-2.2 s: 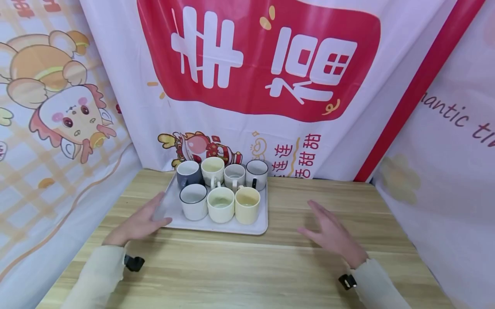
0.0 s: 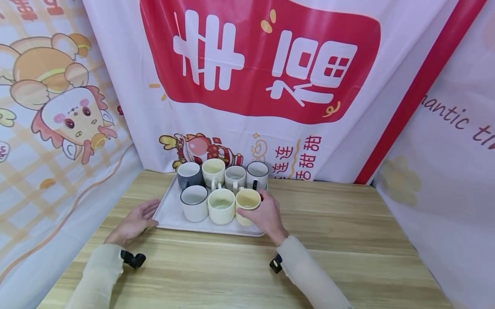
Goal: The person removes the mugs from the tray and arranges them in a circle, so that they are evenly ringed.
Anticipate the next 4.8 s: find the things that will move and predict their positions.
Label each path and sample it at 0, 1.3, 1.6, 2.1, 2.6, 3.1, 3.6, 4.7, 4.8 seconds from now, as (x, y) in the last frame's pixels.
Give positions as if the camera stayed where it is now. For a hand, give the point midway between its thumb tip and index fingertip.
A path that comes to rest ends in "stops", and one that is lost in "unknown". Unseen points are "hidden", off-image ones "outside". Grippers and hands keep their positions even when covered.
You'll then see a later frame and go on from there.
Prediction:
yellow mug: (247, 206) (259, 208) (272, 204) (282, 201) (286, 200) stops
right hand: (242, 201) (255, 203) (268, 199) (278, 195) (282, 194) (284, 194) (284, 189) (248, 188) (244, 190)

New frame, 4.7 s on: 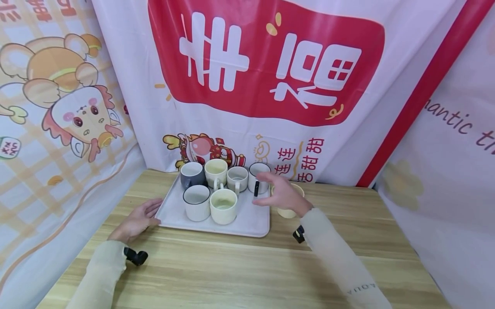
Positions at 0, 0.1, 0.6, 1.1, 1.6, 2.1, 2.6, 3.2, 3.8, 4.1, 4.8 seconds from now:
pale green cream mug: (224, 207) (224, 207) (224, 207) (224, 207) (223, 206) (224, 207) (229, 212) (246, 219) (284, 229) (307, 232) (322, 216)
right hand: (250, 189) (246, 190) (232, 197) (227, 202) (220, 202) (220, 203) (224, 207) (241, 214) (280, 223) (301, 223) (317, 209)

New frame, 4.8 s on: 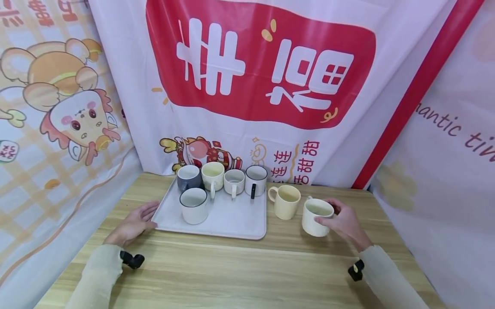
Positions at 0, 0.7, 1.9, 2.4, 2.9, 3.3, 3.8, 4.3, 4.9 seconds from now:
pale green cream mug: (317, 217) (311, 207) stops
right hand: (313, 210) (309, 201) (308, 197) (312, 193) (301, 192) (285, 192) (257, 196) (227, 201) (204, 201)

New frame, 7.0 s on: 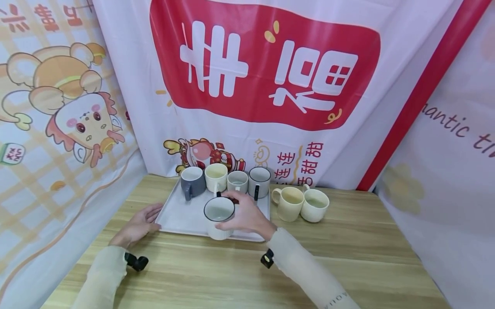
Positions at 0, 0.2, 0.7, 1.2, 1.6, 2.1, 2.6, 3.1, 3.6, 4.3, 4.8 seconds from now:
white mug with black rim and handle: (220, 218) (233, 221) (275, 231) (326, 238) (343, 228) (340, 217) (341, 214) stops
right hand: (215, 211) (229, 214) (270, 225) (321, 230) (338, 221) (336, 210) (338, 207) (337, 206) (337, 204) (325, 186) (290, 186)

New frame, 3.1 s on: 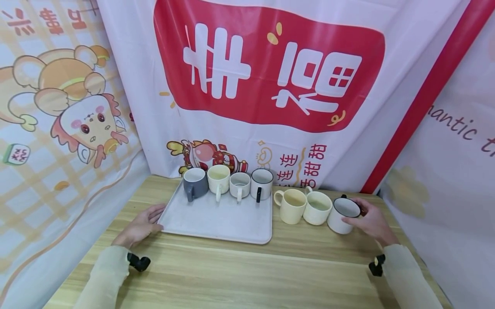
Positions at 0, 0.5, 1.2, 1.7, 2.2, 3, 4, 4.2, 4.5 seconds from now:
white mug with black rim and handle: (261, 184) (261, 184) (261, 184) (261, 184) (261, 184) (261, 184) (261, 186) (261, 189) (257, 199)
right hand: (340, 209) (341, 207) (328, 189) (292, 188) (263, 192) (254, 198) (254, 191) (255, 192) (257, 198)

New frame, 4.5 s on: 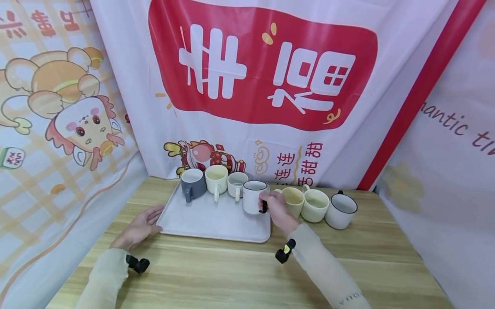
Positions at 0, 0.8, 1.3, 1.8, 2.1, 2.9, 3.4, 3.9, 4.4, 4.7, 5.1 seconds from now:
white mug with black rim and handle: (255, 197) (306, 223) (353, 239) (356, 241) (358, 238) (355, 234) stops
right hand: (255, 197) (326, 225) (374, 244) (376, 244) (375, 238) (370, 231) (361, 211) (310, 196) (265, 192) (247, 194) (239, 195)

